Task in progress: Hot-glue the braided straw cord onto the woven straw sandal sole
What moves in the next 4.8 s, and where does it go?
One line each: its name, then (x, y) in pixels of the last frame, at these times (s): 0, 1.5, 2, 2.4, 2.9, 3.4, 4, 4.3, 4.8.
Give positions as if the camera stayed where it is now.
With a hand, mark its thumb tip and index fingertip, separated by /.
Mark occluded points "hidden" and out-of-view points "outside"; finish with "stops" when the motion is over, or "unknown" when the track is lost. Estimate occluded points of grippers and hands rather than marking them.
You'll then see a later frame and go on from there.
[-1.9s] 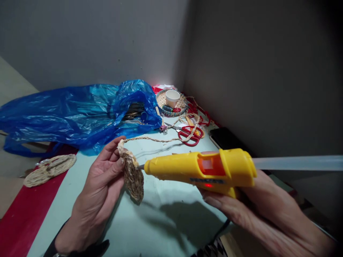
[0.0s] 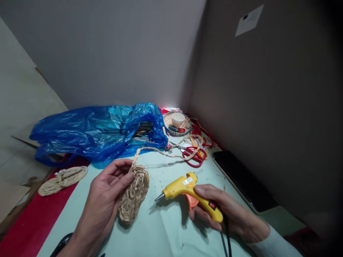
coiled straw sandal sole: (134, 194) (143, 201) (142, 200) (142, 198) (143, 199) (144, 199) (146, 201) (149, 203) (151, 210)
braided straw cord: (166, 154) (161, 172) (158, 174) (189, 155) (189, 157) (190, 157) (189, 158) (191, 160) (192, 160)
left hand: (139, 171)/(132, 163) (150, 178)/(150, 174) (149, 177)/(146, 172) (148, 178)/(142, 171) (150, 178)/(142, 170) (149, 178)/(139, 170) (147, 176)/(140, 170) (150, 178)/(143, 170) (151, 180)/(144, 174)
right hand: (193, 185)/(189, 217) (171, 171)/(164, 174) (169, 176)/(162, 178) (165, 180)/(159, 181) (165, 181)/(158, 180) (164, 184)/(153, 178) (168, 193)/(151, 177) (163, 193)/(150, 182) (160, 197)/(150, 191)

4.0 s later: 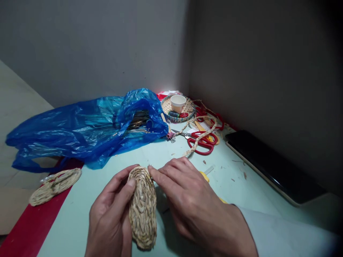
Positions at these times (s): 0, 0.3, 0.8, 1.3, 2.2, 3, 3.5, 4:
coiled straw sandal sole: (143, 207) (147, 210) (150, 220) (147, 220) (137, 210) (122, 209) (129, 204) (124, 205)
braided straw cord: (196, 144) (199, 146) (200, 146) (197, 151) (169, 163) (171, 157) (170, 155) (169, 154)
left hand: (140, 174)/(134, 167) (145, 177)/(138, 167) (146, 180)/(139, 172) (141, 177)/(136, 172) (124, 167)/(126, 165) (118, 165)/(117, 164) unknown
right hand: (172, 194)/(147, 175) (165, 195)/(147, 180) (161, 199)/(148, 193) (157, 214)/(144, 192) (194, 142)/(195, 160) (143, 243)/(154, 242) (155, 221)/(179, 224) outside/(177, 237)

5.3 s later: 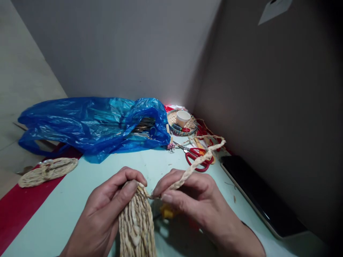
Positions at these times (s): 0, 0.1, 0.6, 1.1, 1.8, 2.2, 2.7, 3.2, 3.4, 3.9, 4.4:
coiled straw sandal sole: (136, 224) (137, 224) (135, 226) (136, 227) (146, 224) (155, 209) (150, 195) (155, 183) (152, 186) (149, 196) (151, 197)
braided straw cord: (190, 170) (192, 174) (187, 173) (185, 176) (182, 170) (184, 160) (182, 161) (189, 158) (186, 160) (184, 164) (185, 164)
left hand: (146, 180)/(143, 183) (144, 181)/(142, 184) (142, 180)/(141, 183) (140, 179)/(140, 183) (139, 172)/(136, 161) (140, 171)/(148, 167) (115, 159)/(132, 157) (124, 159)/(127, 165) (138, 169)/(140, 160) (141, 176)/(143, 170) (144, 178)/(145, 175)
right hand: (158, 195)/(155, 201) (158, 199)/(152, 206) (153, 205)/(147, 211) (155, 198)/(149, 201) (157, 187)/(150, 185) (160, 177)/(156, 177) (151, 200)/(152, 197) (155, 188)/(154, 182) (155, 191)/(155, 190) (152, 205)/(151, 203) (156, 200)/(152, 202)

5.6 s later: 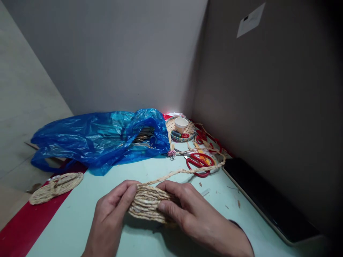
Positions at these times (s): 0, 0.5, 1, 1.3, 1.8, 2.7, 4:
coiled straw sandal sole: (153, 203) (156, 203) (154, 203) (154, 207) (153, 212) (154, 217) (170, 167)
braided straw cord: (181, 171) (182, 172) (181, 170) (180, 172) (182, 175) (183, 178) (216, 152)
left hand: (141, 183)/(144, 185) (147, 187)/(147, 174) (143, 183)/(148, 178) (149, 193)/(148, 205) (155, 201)/(142, 214) (159, 205)/(155, 194) (133, 183)/(131, 180)
right hand: (158, 204)/(151, 203) (161, 202)/(160, 206) (161, 204)/(159, 207) (163, 208)/(159, 212) (162, 216)/(166, 223) (163, 219)/(164, 227) (172, 171)/(171, 168)

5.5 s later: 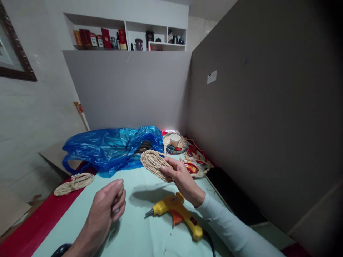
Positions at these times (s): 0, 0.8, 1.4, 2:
coiled straw sandal sole: (157, 166) (151, 173) (143, 184) (142, 183)
braided straw cord: (192, 162) (187, 170) (169, 170) (173, 171)
left hand: (126, 178)/(117, 200) (107, 196)/(97, 223) (134, 165)/(138, 168) (136, 170)/(140, 174)
right hand: (158, 165)/(155, 162) (152, 174)/(152, 173) (147, 186)/(145, 186) (150, 178)/(148, 181)

